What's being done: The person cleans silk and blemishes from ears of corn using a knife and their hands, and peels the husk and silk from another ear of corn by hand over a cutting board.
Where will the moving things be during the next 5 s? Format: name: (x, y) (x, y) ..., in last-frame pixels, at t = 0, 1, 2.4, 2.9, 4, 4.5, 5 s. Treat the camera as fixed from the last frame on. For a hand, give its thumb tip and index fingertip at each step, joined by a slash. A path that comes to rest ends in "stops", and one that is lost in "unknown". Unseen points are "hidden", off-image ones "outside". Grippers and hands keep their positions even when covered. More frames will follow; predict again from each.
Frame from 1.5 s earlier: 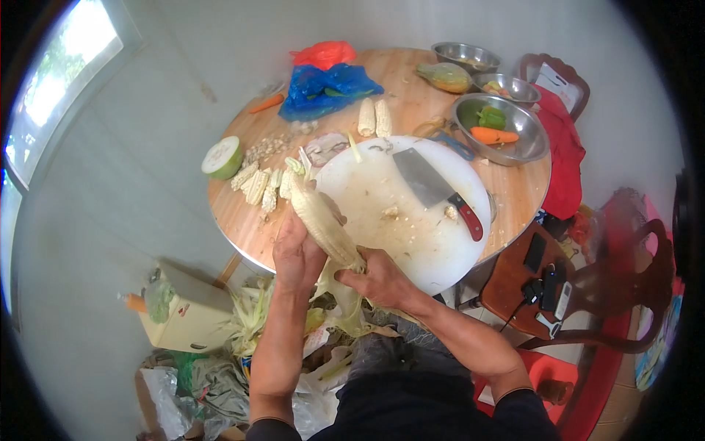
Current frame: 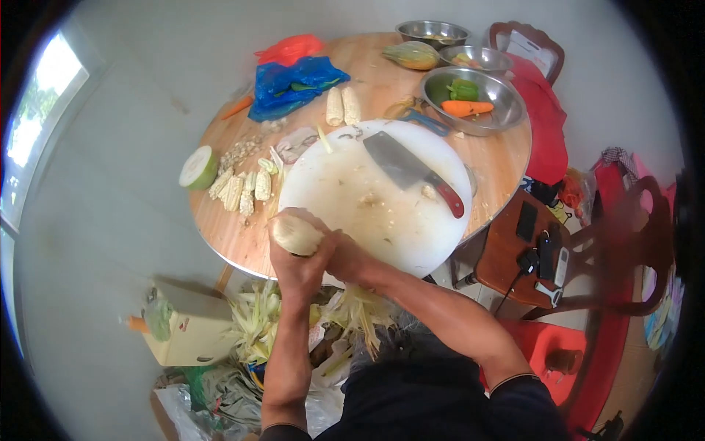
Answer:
pale husked ear of corn: (297, 235) (209, 274) (321, 190) (328, 193) (367, 180) (379, 176) (365, 174)
bunch of corn husk leaves: (357, 311) (269, 335) hidden hidden hidden hidden hidden
left hand: (324, 229)/(298, 210) (172, 268)/(199, 234) (302, 177)/(320, 166) (314, 179)/(325, 168) (328, 174)/(336, 172) (350, 175)/(354, 184) (349, 164)/(361, 154)
right hand: (308, 252)/(311, 253) (226, 300)/(220, 269) (357, 169)/(363, 174) (343, 153)/(353, 155) (380, 181)/(368, 184) (400, 166)/(373, 185) (398, 162)/(368, 185)

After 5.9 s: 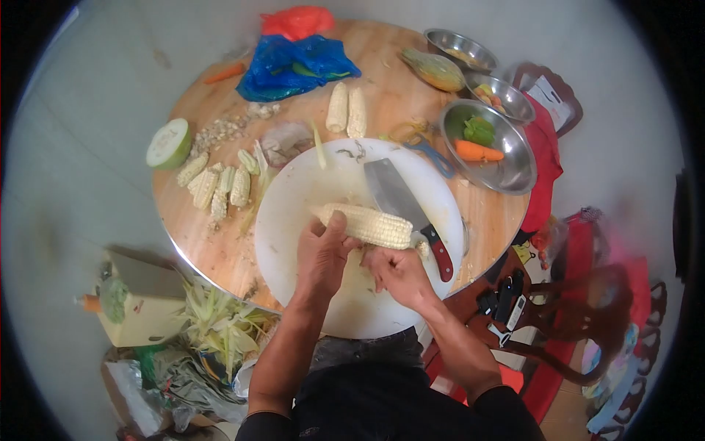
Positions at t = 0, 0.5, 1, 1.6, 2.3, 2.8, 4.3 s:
pale husked ear of corn: (369, 226) (361, 240) (366, 241) (368, 241) (376, 258) (392, 259) (314, 265)
left hand: (333, 209)/(344, 203) (333, 241)/(344, 194) (341, 240)/(350, 212) (351, 242)/(350, 214) (346, 229)/(354, 226) (360, 247)/(357, 247) (322, 286)/(308, 256)
right hand: (369, 254)/(364, 256) (381, 273)/(375, 245) (413, 245)/(412, 233) (378, 267)/(381, 245) (383, 282)/(373, 272) (419, 258)/(378, 276) (425, 233)/(435, 222)

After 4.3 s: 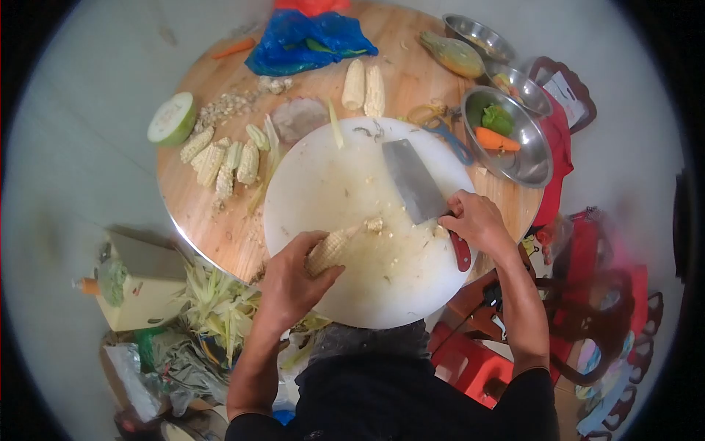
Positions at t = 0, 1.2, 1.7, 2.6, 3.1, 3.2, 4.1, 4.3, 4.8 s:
pale husked ear of corn: (331, 249) (329, 265) (316, 271) (343, 283) (348, 270) (349, 266) (396, 97) stops
cleaver with red handle: (421, 192) (344, 193) (357, 210) (409, 189) (410, 192) (410, 192) (410, 192) (410, 192) (422, 189)
left hand: (339, 273)/(325, 240) (332, 280)/(313, 262) (320, 286)/(303, 266) (337, 285)/(345, 245) (327, 238)/(334, 221) (319, 229)/(335, 221) (343, 250)/(336, 218) (364, 242)/(361, 206) (353, 229)/(351, 196)
right hand: (446, 220)/(455, 209) (386, 243)/(401, 248) (391, 252)/(404, 254) (422, 242)/(427, 214) (360, 301)/(365, 275) (362, 298)/(366, 277) (398, 106)/(404, 118) (411, 146)/(417, 144) (455, 207)/(454, 198)

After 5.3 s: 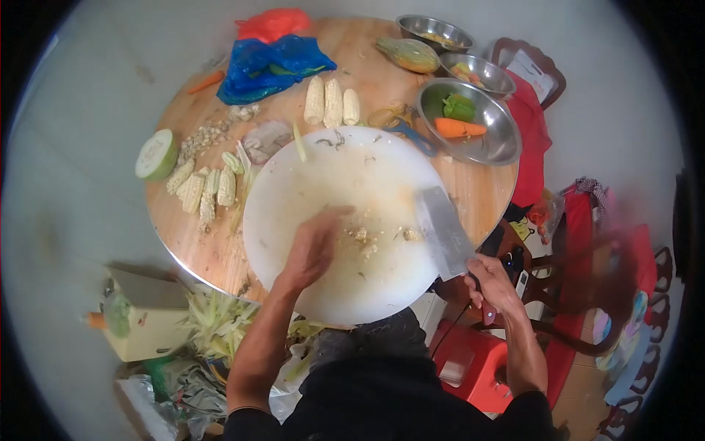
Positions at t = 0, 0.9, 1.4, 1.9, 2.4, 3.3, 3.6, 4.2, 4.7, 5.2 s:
cleaver with red handle: (449, 240) (428, 246) (368, 275) (279, 335) (204, 356) (435, 186) (421, 177) (415, 170) stops
small corn scraps: (366, 239) (339, 272) (345, 273) hidden hidden hidden hidden hidden hidden hidden
white plastic bag: (242, 351) (242, 351) (242, 351) (242, 351) (242, 351) (288, 339) (288, 338) hidden hidden (287, 375)
left hand: (340, 233)/(352, 213) (283, 255)/(273, 229) (325, 261)/(303, 234) (233, 300)/(220, 286) (185, 364)/(178, 369) (290, 361)/(292, 352) (304, 365)/(301, 357) (297, 332)/(291, 328) (294, 331)/(288, 328) (292, 373)/(287, 369)
right hand: (470, 260)/(466, 273) (449, 273)/(443, 282) (387, 303)/(388, 316) (278, 347)/(288, 348) (221, 366)/(234, 366) (447, 237)/(453, 214) (428, 217)/(434, 202) (418, 230)/(424, 213) (413, 229)/(418, 214) (411, 226)/(413, 213)

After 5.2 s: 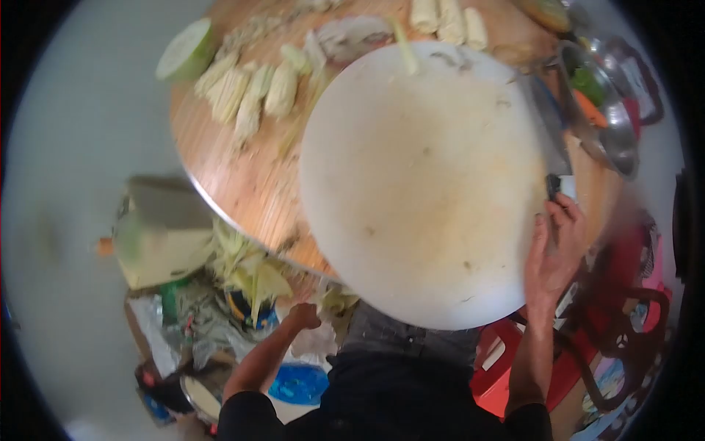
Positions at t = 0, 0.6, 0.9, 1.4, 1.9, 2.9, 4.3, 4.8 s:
white plastic bag: (311, 325) (314, 321) (313, 327) (305, 326) (309, 344) hidden hidden hidden
left hand: (317, 324)/(312, 317) (346, 326)/(337, 313) (329, 323)/(309, 307) (262, 297)/(257, 296) (312, 332)/(303, 329) (336, 318)/(342, 309) (322, 300)/(321, 288) (316, 309)/(321, 292)
right hand: (544, 220)/(551, 204) (542, 221)/(547, 207) (542, 224)/(546, 211) (544, 230)/(548, 218) (543, 229)/(545, 219) (541, 227)/(542, 217) (538, 223)/(542, 215) (544, 230)/(548, 223)

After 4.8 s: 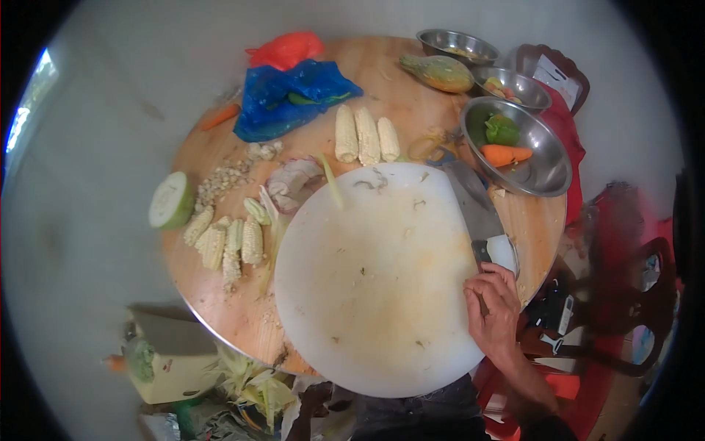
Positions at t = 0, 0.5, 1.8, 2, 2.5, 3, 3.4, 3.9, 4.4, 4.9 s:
ear of corn in yellow-green husk: hidden (259, 431) (355, 300) (367, 301) (403, 313) (425, 319) (428, 322) (447, 315) (432, 328) (430, 324)
left hand: (325, 409)/(327, 394) outside (347, 307)/(341, 257) (359, 318)/(360, 259) (426, 335)/(388, 263) (447, 344)/(408, 266) (448, 355)/(413, 275) (466, 352)/(433, 271) (458, 331)/(412, 267) (457, 325)/(402, 269)
right hand: (474, 292)/(473, 286) (453, 347)/(464, 331) (413, 338)/(426, 288) (400, 291)/(407, 229) (428, 238)/(417, 227) (477, 236)/(456, 227) (482, 239)/(470, 229) (485, 177)/(458, 182) (451, 312)/(478, 277) (464, 299)/(480, 284)

